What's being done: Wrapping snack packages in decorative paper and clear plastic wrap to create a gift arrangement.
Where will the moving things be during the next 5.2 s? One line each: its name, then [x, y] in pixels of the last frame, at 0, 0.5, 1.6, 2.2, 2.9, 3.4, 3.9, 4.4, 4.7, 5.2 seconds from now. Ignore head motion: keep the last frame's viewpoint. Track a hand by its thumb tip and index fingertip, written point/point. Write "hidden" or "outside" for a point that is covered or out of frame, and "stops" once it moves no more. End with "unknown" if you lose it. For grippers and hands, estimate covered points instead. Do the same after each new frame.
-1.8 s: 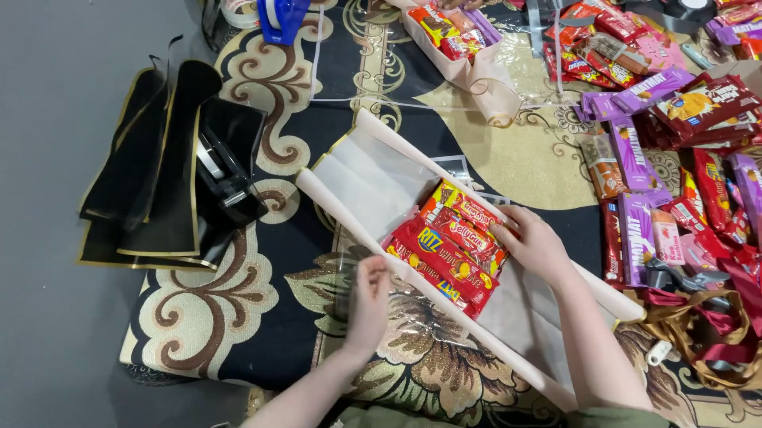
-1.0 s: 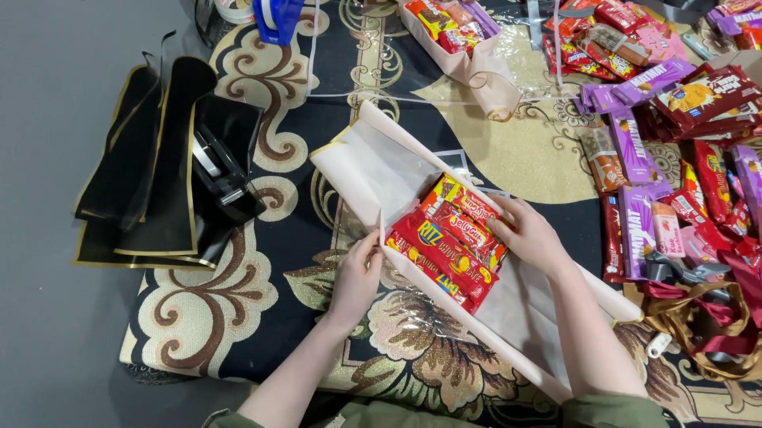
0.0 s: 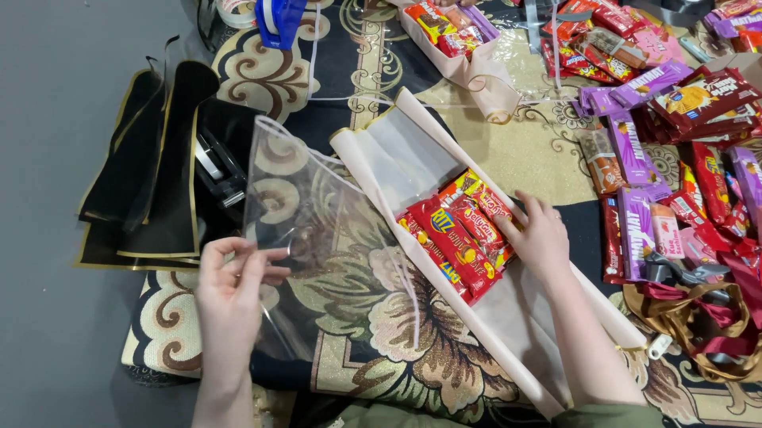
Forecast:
pale pink wrapping paper with gold trim: [470, 246] [477, 240] [477, 240] [477, 240] [477, 240] [473, 238] [474, 238] [470, 240] [431, 248] [426, 250]
bundle of red Ritz and JellyGum snack packs: [461, 235] [467, 229] [467, 229] [467, 229] [467, 229] [467, 229] [467, 229] [466, 233] [427, 243] [422, 242]
clear plastic wrap sheet with pale border: [331, 244] [361, 203] [311, 274] [303, 239] [456, 260] [575, 226] [670, 199] [688, 192] stops
left hand: [259, 257]/[256, 249] [271, 268]/[277, 257] [334, 227]/[346, 228] [138, 178]/[157, 178] [389, 268]/[391, 231] [380, 233]/[364, 183] [429, 255]/[426, 200] [516, 251]/[510, 203] [471, 252]/[469, 210] [459, 314]/[457, 296]
right hand: [497, 217]/[516, 195] [439, 272]/[436, 264] [457, 307]/[450, 291] [449, 318]/[451, 302] [621, 260]/[614, 258] unknown

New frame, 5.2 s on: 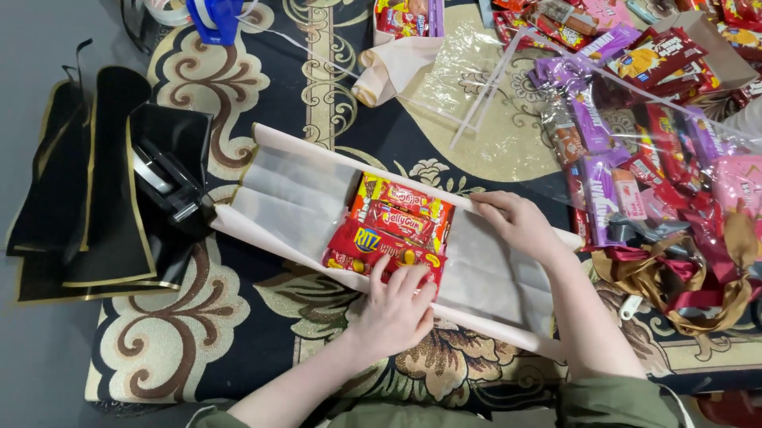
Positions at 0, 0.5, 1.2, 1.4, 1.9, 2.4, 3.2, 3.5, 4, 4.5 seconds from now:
left hand: [433, 303]/[429, 285] [431, 314]/[431, 288] [425, 306]/[435, 284] [425, 306]/[436, 285] [428, 307]/[437, 288] [436, 314]/[437, 293] [445, 314]/[435, 302] [444, 307]/[430, 302] stops
right hand: [481, 208]/[474, 203] [464, 218]/[470, 212] [460, 308]/[456, 306] [469, 333]/[446, 307] [458, 297]/[462, 298] [458, 317]/[461, 316] [462, 296]/[458, 292] [461, 301]/[456, 296] [446, 290]/[452, 286] [445, 307]/[444, 297]

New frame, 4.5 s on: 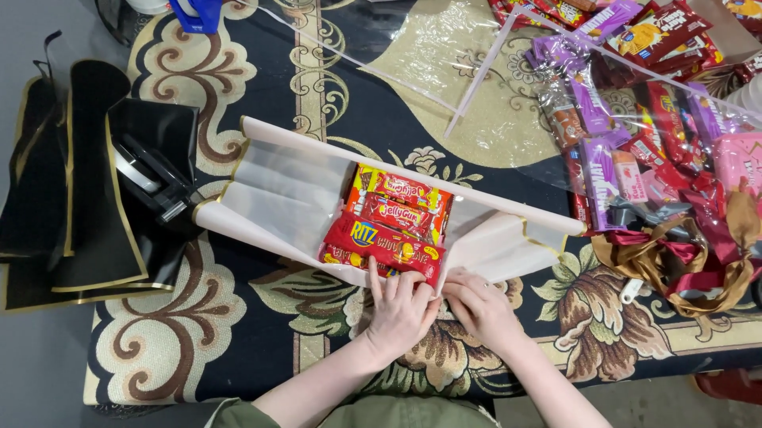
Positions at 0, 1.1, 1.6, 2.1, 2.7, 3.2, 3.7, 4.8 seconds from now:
bundle of red Ritz and JellyGum snack packs: [387, 222] [386, 222] [392, 230] [394, 227] [384, 221] [370, 217] stops
left hand: [439, 296]/[427, 295] [433, 296]/[421, 298] [349, 256]/[343, 257] [352, 219]/[343, 218] [327, 202]/[326, 199] [160, 207]/[166, 210] [156, 204]/[161, 204] [380, 292]/[375, 296]
right hand: [446, 298]/[444, 288] [446, 306]/[431, 288] [447, 310]/[433, 289] [429, 321]/[426, 294] [400, 325]/[398, 298] [379, 324]/[375, 291] [381, 326]/[375, 290] [402, 293]/[397, 278]

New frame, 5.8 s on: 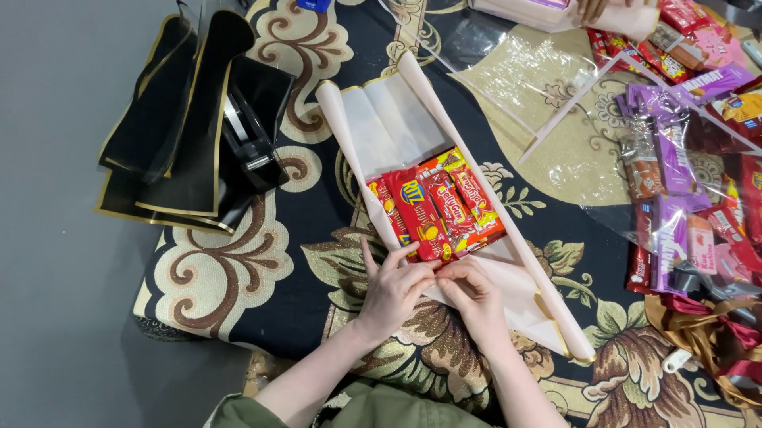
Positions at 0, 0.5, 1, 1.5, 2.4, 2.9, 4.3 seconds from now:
left hand: [436, 281]/[435, 278] [426, 284]/[437, 270] [427, 280]/[439, 266] [429, 281]/[439, 261] [430, 283]/[441, 251] [433, 284]/[445, 253] [495, 330]/[511, 301]
right hand: [442, 280]/[440, 276] [447, 281]/[443, 282] [443, 280]/[440, 281] [437, 274]/[441, 272] [440, 276]/[442, 275] [451, 274]/[446, 265] [543, 266]/[544, 277]

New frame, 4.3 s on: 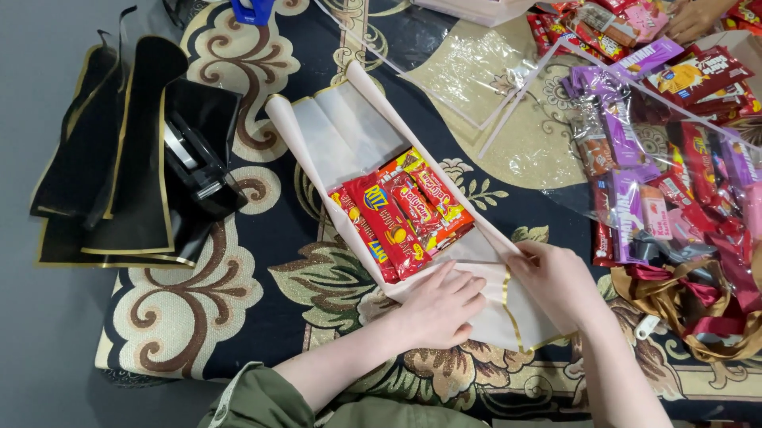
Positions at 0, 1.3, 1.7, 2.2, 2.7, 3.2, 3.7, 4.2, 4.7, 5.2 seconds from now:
left hand: [471, 327]/[483, 296] [475, 334]/[470, 337] [446, 294]/[454, 277] [450, 298]/[453, 256] [450, 290]/[456, 250] [444, 279]/[449, 257] [441, 267]/[443, 258] [434, 255]/[434, 251] [441, 267]/[431, 257] [436, 258]/[427, 253]
right hand: [508, 258]/[511, 269] [494, 269]/[483, 262] [477, 289]/[481, 272] [483, 277]/[468, 272] [478, 305]/[454, 307] [482, 260]/[480, 236] [454, 261]/[466, 250] [461, 269]/[458, 267] [460, 271]/[452, 263] [461, 270]/[447, 261]

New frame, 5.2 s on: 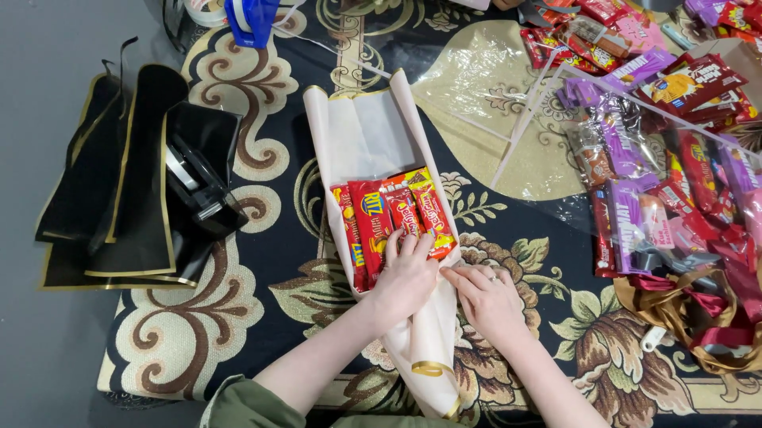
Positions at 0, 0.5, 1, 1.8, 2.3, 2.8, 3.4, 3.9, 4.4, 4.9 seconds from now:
left hand: [435, 272]/[426, 268] [429, 268]/[424, 268] [436, 269]/[436, 269] [430, 254]/[427, 260] [435, 257]/[431, 262] [325, 224]/[326, 217] [199, 207]/[203, 207] [212, 221]/[216, 223] [215, 224]/[219, 229] [219, 227]/[224, 230]
right hand: [459, 284]/[446, 275] [460, 286]/[443, 273] [461, 288]/[443, 272] [463, 286]/[445, 261] [473, 286]/[460, 244] [454, 294]/[441, 268] stops

